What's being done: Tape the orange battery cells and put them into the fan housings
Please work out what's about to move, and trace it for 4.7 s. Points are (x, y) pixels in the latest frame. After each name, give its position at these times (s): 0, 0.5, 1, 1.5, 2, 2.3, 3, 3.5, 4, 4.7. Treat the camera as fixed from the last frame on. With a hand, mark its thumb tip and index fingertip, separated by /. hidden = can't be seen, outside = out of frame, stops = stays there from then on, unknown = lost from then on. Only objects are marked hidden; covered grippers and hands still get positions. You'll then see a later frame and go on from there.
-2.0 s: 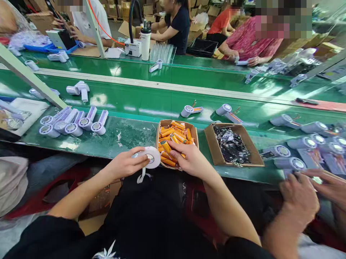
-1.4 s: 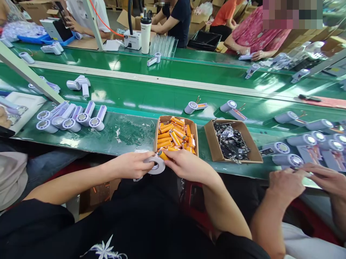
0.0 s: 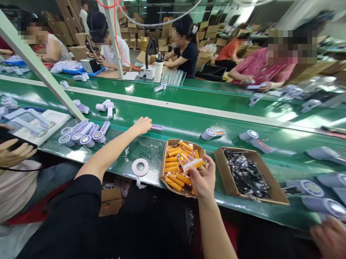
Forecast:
white tape roll: (140, 167) (140, 167) (140, 167) (140, 167) (140, 167) (140, 167) (134, 165) (142, 168) (156, 178) (163, 204)
orange battery cell: (194, 165) (173, 123) (169, 127) (173, 128) (179, 128) (182, 128) stops
lavender fan housing: (153, 127) (159, 127) (160, 128) (164, 127) (168, 127) (171, 126) (177, 132) stops
orange battery cell: hidden hidden hidden hidden hidden hidden hidden hidden (192, 161) (188, 193)
left hand: (148, 130)/(149, 131) (163, 125)/(162, 127) (167, 125)/(165, 128) (169, 124)/(168, 127) (173, 126)/(171, 128) (173, 123)/(172, 120) (130, 176)/(133, 166) (137, 174)/(144, 173) (147, 182)/(158, 183) (154, 204)/(164, 206)
right hand: (190, 166)/(201, 157) (174, 128)/(182, 124) (169, 131)/(168, 128) (170, 130)/(169, 130) (170, 135)/(168, 134) (187, 128)/(185, 128) (162, 196)/(157, 199) (147, 211)/(149, 217) (186, 160)/(187, 157) (183, 194)/(190, 184)

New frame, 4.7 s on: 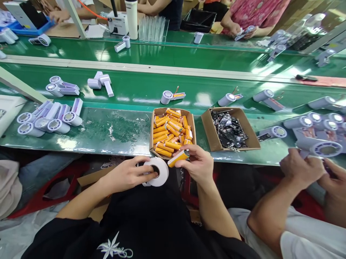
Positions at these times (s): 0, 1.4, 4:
white tape roll: (156, 172) (138, 149) (126, 141)
orange battery cell: (178, 158) (203, 139) hidden
left hand: (147, 174)/(156, 174) (136, 159)/(141, 156) (155, 109)/(159, 107)
right hand: (173, 160)/(179, 149) (206, 142)/(217, 135) unknown

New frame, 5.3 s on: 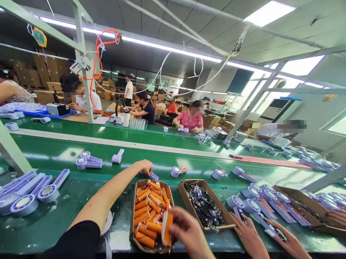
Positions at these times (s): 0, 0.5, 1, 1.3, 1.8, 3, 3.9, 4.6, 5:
white tape roll: (108, 222) (108, 222) (108, 222) (108, 222) (108, 222) (125, 240) (143, 245) outside (104, 215)
orange battery cell: hidden (163, 170) (165, 172) (167, 174) (169, 177) (169, 177) (169, 177) hidden hidden
lavender fan housing: (152, 175) (152, 172) (154, 172) (156, 170) (164, 178) (164, 178) (164, 178) hidden hidden
orange battery cell: hidden hidden hidden hidden hidden (167, 211) (158, 230) (161, 234) (199, 227)
left hand: (151, 177)/(150, 174) (154, 173)/(154, 173) (158, 170)/(156, 168) (159, 167)/(156, 164) (95, 231)/(102, 219) (113, 255)/(130, 248) outside/(145, 255) outside (96, 228)/(101, 216)

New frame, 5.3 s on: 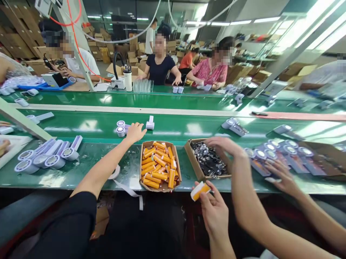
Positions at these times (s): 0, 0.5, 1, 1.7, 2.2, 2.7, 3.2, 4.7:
white tape roll: (115, 171) (115, 171) (115, 171) (115, 171) (115, 171) (115, 171) (115, 171) (141, 189)
orange battery cell: (201, 191) (201, 193) (172, 127) hidden hidden (170, 137) stops
lavender fan housing: (150, 124) (160, 132) (163, 134) (166, 134) (165, 131) (164, 134) stops
lavender fan housing: (123, 124) (123, 124) (123, 124) (123, 124) (143, 126) (115, 135) (101, 145) (101, 145)
lavender fan housing: (122, 131) (122, 131) (122, 131) (122, 131) (140, 131) (112, 142) (93, 158) (93, 158)
left hand: (145, 132)/(142, 128) (154, 137)/(158, 134) (165, 133)/(163, 132) (166, 130)/(166, 130) (145, 136)/(145, 124) (110, 149)/(115, 136) (109, 184)/(114, 177) (134, 198)/(144, 196)
right hand: (200, 191)/(202, 181) (202, 193)/(203, 183) (171, 128)/(173, 124) (168, 137)/(166, 135) (170, 137)/(166, 135) (171, 151)/(166, 148) (152, 211)/(145, 208) (166, 165)/(161, 162)

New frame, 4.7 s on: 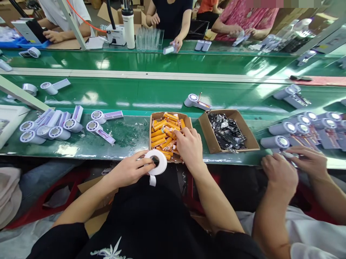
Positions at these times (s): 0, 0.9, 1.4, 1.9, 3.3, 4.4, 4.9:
white tape roll: (155, 162) (161, 175) (158, 183) (147, 169) (156, 184) (153, 178) (135, 156)
lavender fan housing: (104, 116) (104, 116) (104, 116) (104, 116) (104, 116) (104, 116) (111, 115)
orange battery cell: hidden (180, 163) (179, 162) (172, 171) (181, 179) (246, 146) (214, 159)
left hand: (145, 169)/(156, 167) (150, 181)/(160, 179) (156, 205)/(155, 191) (157, 176)/(152, 172) (148, 185)/(152, 188) (147, 181)/(152, 180) (110, 121)/(110, 119)
right hand: (178, 137)/(173, 134) (179, 170)/(186, 164) (182, 160)/(185, 157) (177, 173)/(178, 166) (179, 182)/(178, 170) (228, 149)/(243, 145) (206, 162)/(218, 153)

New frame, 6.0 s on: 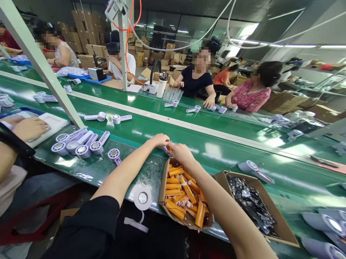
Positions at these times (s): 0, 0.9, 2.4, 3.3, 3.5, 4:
white tape roll: (143, 198) (142, 199) (157, 202) (165, 214) (165, 215) outside
lavender fan housing: (166, 149) (198, 162) stops
orange battery cell: (197, 156) (212, 168) stops
orange battery cell: hidden hidden (198, 198) (189, 223) (186, 218) (218, 221)
left hand: (170, 145)/(167, 144) (144, 188)/(149, 189) (150, 208)/(160, 209) (158, 218)/(170, 221) (159, 220)/(169, 224) outside/(174, 256)
right hand: (168, 152)/(167, 147) (213, 227)/(206, 223) (201, 205)/(199, 194) (189, 226)/(191, 219) (187, 228)/(186, 211) (220, 223)/(219, 213)

